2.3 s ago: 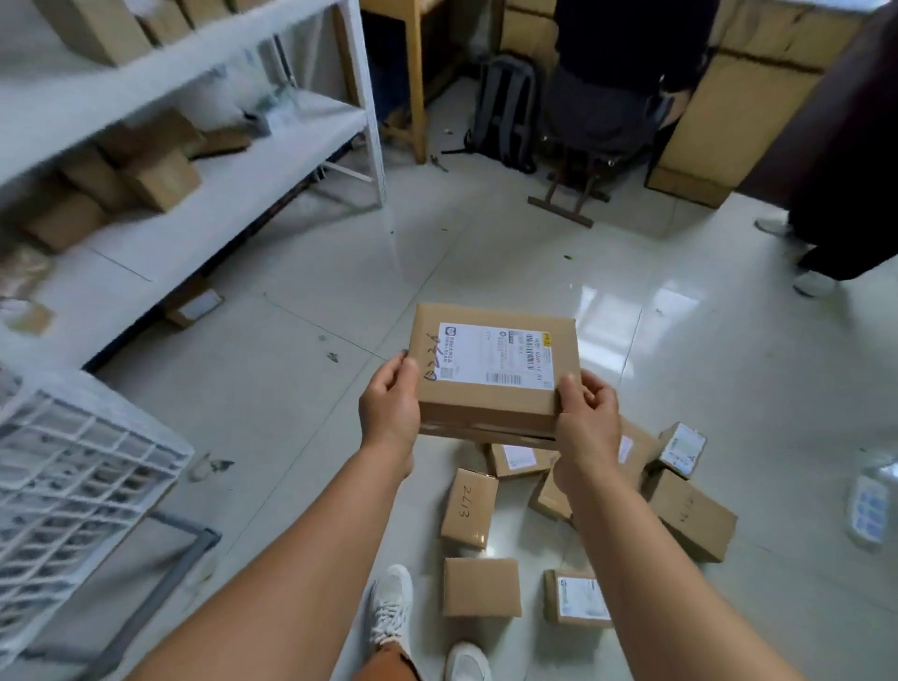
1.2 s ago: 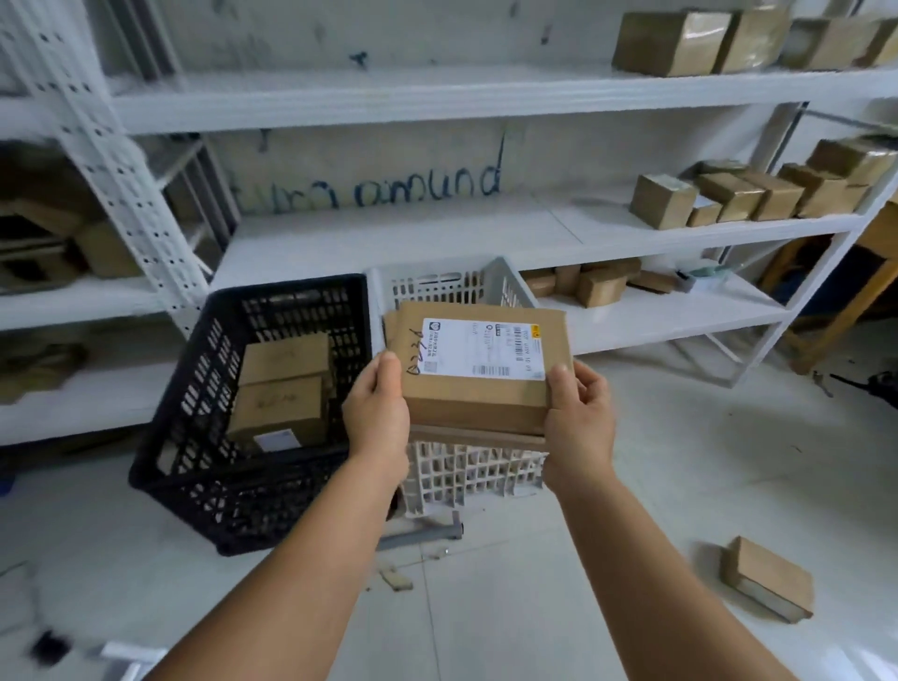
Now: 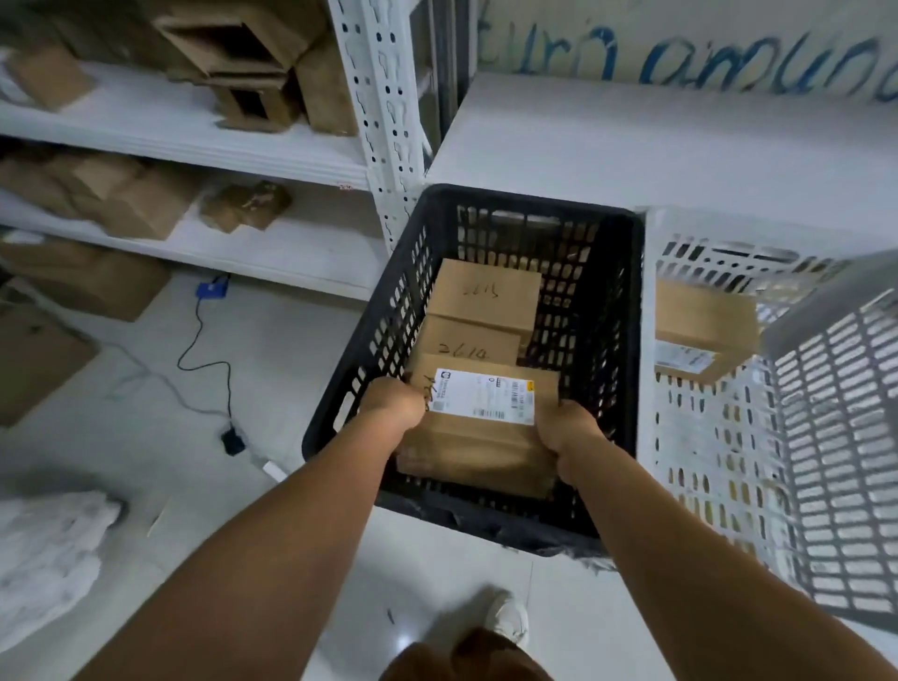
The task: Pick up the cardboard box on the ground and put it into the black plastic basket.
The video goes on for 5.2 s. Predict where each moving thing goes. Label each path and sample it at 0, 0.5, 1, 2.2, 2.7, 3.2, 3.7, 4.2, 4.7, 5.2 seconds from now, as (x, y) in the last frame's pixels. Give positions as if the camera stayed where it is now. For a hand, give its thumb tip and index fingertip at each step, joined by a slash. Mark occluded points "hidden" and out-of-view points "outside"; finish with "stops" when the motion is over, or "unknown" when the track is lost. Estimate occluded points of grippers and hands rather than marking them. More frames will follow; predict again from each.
flat cardboard box with white shipping label: (480, 421) (463, 422) (448, 423) stops

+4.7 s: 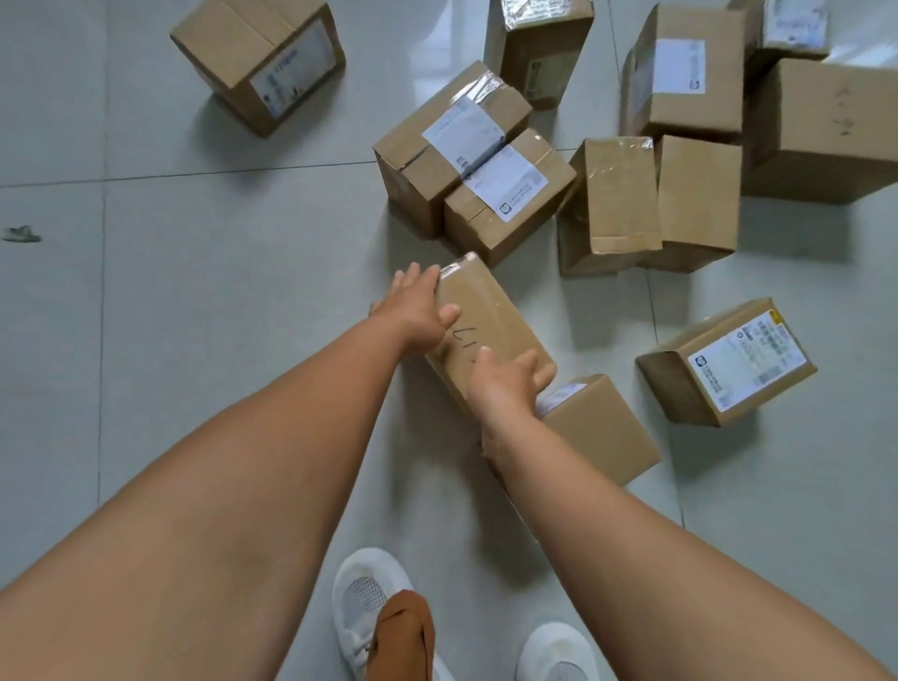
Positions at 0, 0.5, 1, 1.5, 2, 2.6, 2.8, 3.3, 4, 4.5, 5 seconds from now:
cardboard box marked 2613: (484, 330) (449, 339) (392, 307) hidden hidden hidden hidden hidden hidden hidden hidden
left hand: (456, 304)/(431, 262) (399, 334)/(373, 300) (183, 337)/(73, 255) unknown
right hand: (490, 348)/(531, 352) (496, 345)/(514, 314) (615, 203)/(671, 62) unknown

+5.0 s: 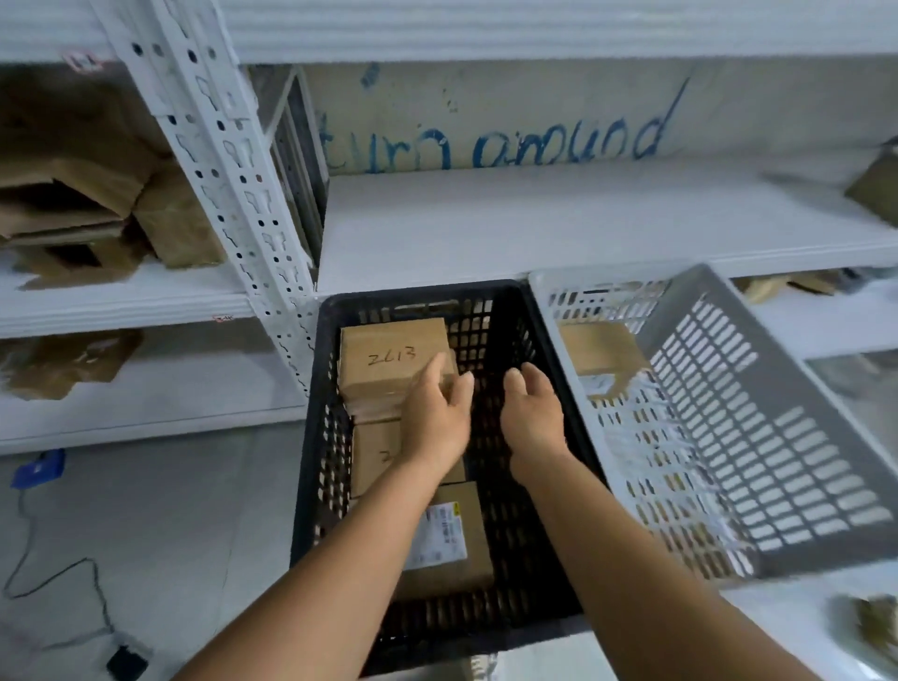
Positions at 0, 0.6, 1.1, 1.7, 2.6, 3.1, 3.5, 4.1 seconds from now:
left hand: (469, 368)/(443, 344) (820, 547)/(786, 514) outside outside outside outside outside outside
right hand: (516, 369)/(525, 361) (897, 594)/(868, 561) outside outside outside outside outside outside

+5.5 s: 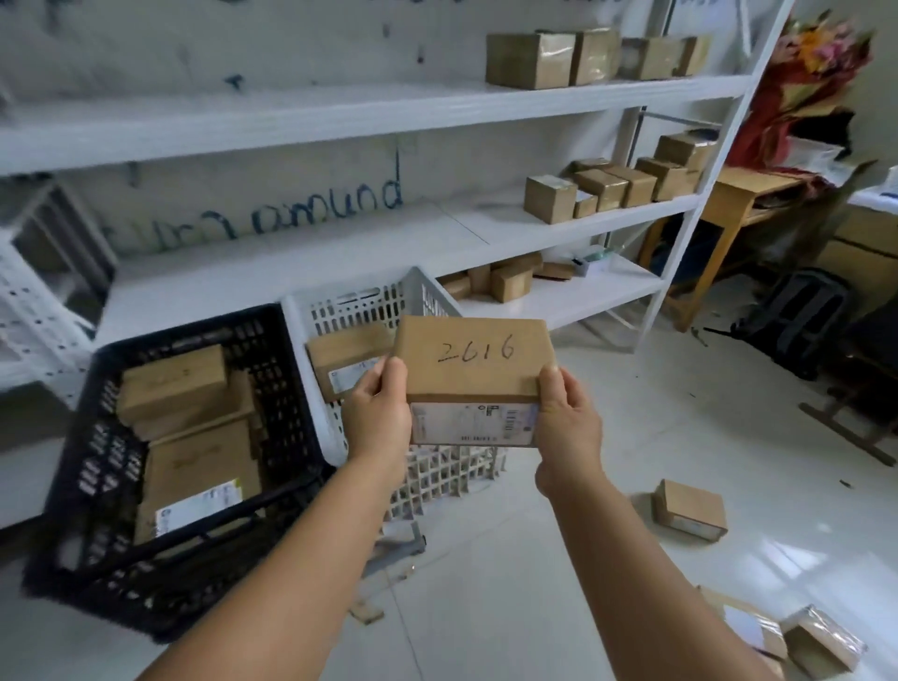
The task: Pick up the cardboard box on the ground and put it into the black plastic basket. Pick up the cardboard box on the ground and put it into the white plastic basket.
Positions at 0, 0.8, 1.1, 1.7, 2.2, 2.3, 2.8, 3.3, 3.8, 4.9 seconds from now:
cardboard box marked 2616: (473, 379) (225, 402) (221, 420) (228, 454) (212, 458) (212, 458) (206, 449) (206, 449) (206, 449) hidden
left hand: (396, 362)/(416, 366) (83, 400)/(85, 396) (125, 424)/(95, 402) (164, 440)/(146, 419) (160, 443)/(129, 423) (160, 442)/(128, 423) (161, 395)/(153, 392) (306, 401)/(313, 393) (546, 486)/(546, 482) outside
right hand: (551, 366)/(536, 366) (232, 374)/(223, 379) (219, 403)/(212, 397) (225, 418)/(239, 414) (213, 421)/(228, 409) (212, 420)/(227, 409) (207, 382)/(228, 375) (353, 406)/(367, 401) (606, 521)/(580, 521) outside

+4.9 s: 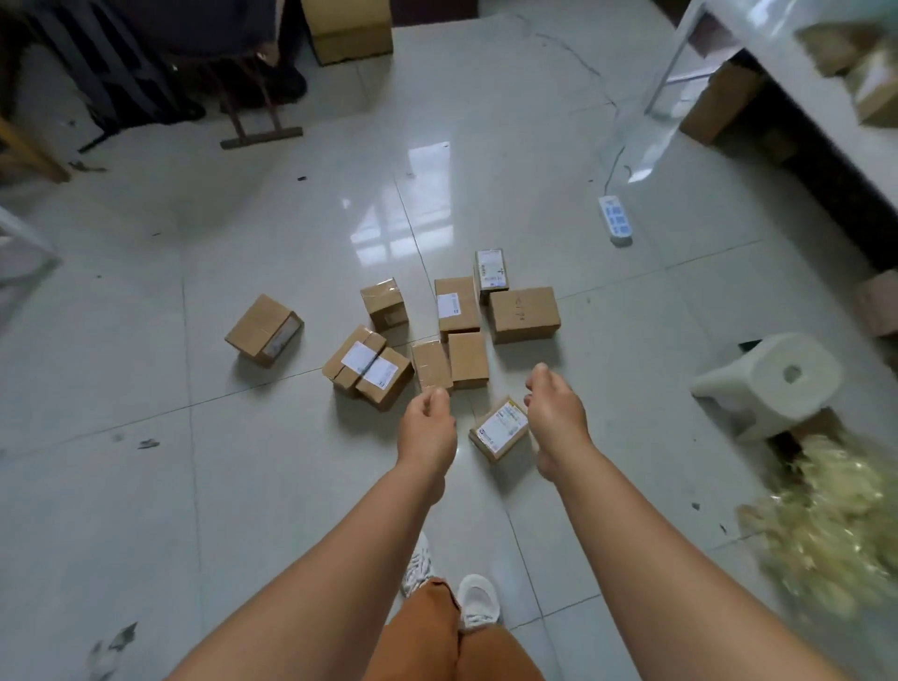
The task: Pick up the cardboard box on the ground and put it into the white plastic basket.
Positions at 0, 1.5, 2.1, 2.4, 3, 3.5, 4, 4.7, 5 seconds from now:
small taped cardboard box with yellow-cornered label: (500, 428) (499, 428) (471, 382) (450, 343) (329, 338) (59, 536) outside outside outside
left hand: (440, 389)/(451, 398) (469, 417)/(478, 426) (441, 372)/(432, 364) (411, 325)/(398, 324) (241, 361)/(223, 354) outside unknown
right hand: (539, 368)/(521, 377) (513, 398)/(508, 401) (498, 360)/(504, 354) (478, 307)/(487, 306) (357, 304)/(368, 280) (13, 487)/(5, 453) outside unknown

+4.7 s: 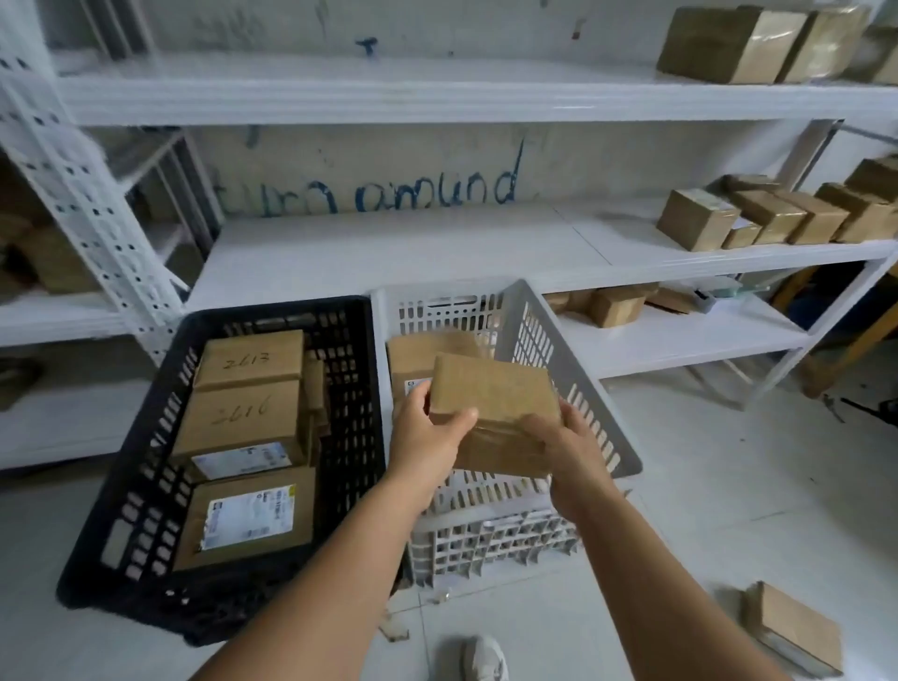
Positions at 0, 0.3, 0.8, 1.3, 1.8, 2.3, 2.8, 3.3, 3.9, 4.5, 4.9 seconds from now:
small taped cardboard box with yellow-cornered label: (492, 411) (480, 411) (459, 423) (441, 422) (426, 417) (422, 412) (422, 412) (422, 412) hidden hidden hidden
left hand: (473, 404)/(438, 375) (464, 371)/(434, 365) (454, 404)/(426, 370) (433, 416)/(424, 381) (441, 406)/(419, 379) (486, 373)/(473, 368) (656, 458)/(643, 447) outside outside outside outside
right hand: (517, 418)/(533, 397) (503, 377)/(506, 376) (489, 387)/(488, 388) (471, 395)/(474, 389) (460, 389)/(465, 381) (518, 375)/(520, 370) (706, 488)/(689, 480) outside outside outside outside

